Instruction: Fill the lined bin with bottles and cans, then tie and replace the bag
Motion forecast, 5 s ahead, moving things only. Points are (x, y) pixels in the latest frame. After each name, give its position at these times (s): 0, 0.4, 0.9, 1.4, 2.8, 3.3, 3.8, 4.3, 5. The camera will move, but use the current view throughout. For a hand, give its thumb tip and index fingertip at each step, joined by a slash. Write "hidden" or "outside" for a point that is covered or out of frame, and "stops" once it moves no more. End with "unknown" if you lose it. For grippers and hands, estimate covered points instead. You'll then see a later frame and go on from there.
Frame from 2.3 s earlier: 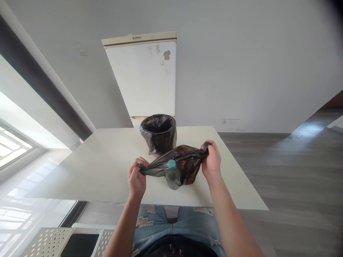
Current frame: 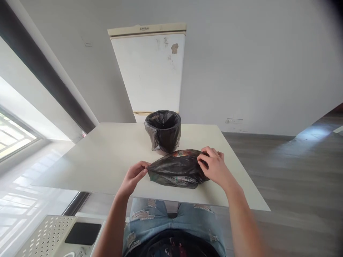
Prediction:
clear plastic bottle with teal cap: (174, 180) (173, 180) (171, 180) (171, 181) (101, 157) (105, 155) (107, 143) stops
orange soda can: (183, 153) (177, 160) stops
left hand: (147, 170)/(148, 170) (152, 182)/(153, 193) (157, 177)/(159, 173) (155, 191)/(157, 180) (98, 149)/(91, 146) (115, 158)/(100, 154) (117, 151)/(109, 148) (118, 152)/(110, 150) (116, 160)/(110, 158)
right hand: (201, 160)/(198, 161) (176, 181)/(169, 175) (187, 194)/(187, 197) (188, 191)/(183, 187) (190, 187)/(187, 188) stops

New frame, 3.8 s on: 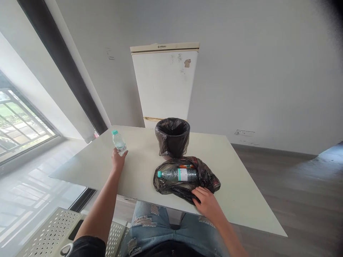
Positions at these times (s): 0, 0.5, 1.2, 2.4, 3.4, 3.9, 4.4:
clear plastic bottle with teal cap: (178, 175) (178, 175) (178, 175) (148, 176) (109, 159) (107, 154) (107, 154)
left hand: (127, 152)/(120, 149) (128, 153)/(120, 150) (126, 161)/(120, 158) (140, 171)/(140, 165) (121, 162)/(108, 158) (119, 162)/(108, 161) (122, 167)/(103, 167)

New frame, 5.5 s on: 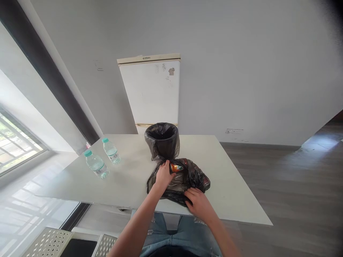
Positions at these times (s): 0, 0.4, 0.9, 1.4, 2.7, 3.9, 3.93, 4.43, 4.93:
orange soda can: (177, 168) (176, 169) (175, 170) (177, 170) (153, 166) (126, 156) stops
left hand: (174, 174)/(171, 165) (174, 172)/(172, 165) (172, 172)/(172, 162) (173, 172)/(175, 161) (153, 173)/(146, 160) (132, 162)/(123, 160) (132, 162)/(123, 160) (131, 164)/(124, 163) (131, 164)/(121, 161)

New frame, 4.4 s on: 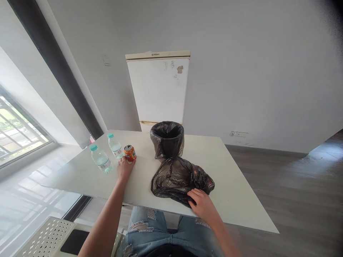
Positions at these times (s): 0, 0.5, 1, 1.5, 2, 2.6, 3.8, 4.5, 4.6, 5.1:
orange soda can: hidden hidden hidden hidden (196, 177) hidden (143, 165) (118, 166) stops
left hand: (134, 161)/(128, 159) (135, 160)/(124, 157) (181, 180)/(187, 180) (198, 178)/(202, 178) (193, 179)/(197, 177) unknown
right hand: (191, 199)/(188, 199) (192, 198)/(187, 199) (196, 198)/(188, 195) (197, 198)/(190, 197) (196, 197)/(189, 197) (196, 197)/(189, 193) stops

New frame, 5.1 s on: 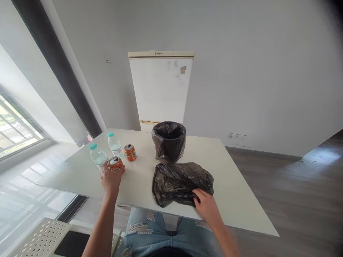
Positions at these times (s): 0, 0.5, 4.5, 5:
black plastic bag: (182, 184) (182, 184) (185, 196) (185, 196)
right hand: (197, 196)/(191, 193) (196, 196)/(190, 193) (211, 187)/(208, 182) (211, 187)/(208, 182)

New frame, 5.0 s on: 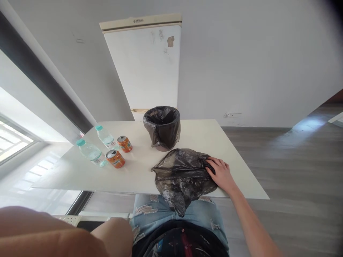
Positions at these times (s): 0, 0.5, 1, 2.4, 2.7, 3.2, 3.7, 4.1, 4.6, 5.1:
black plastic bag: (183, 178) (183, 178) (189, 173) (176, 171) (174, 170) (186, 170) (198, 175) (189, 174) (182, 172) (179, 175)
right hand: (207, 167)/(205, 163) (207, 167)/(204, 163) (214, 163)/(209, 155) (203, 176)/(197, 168) (204, 169)/(202, 166) (219, 167)/(215, 159) (237, 171)/(232, 154) (198, 185)/(194, 165) (202, 179)/(199, 161) (202, 179)/(199, 160)

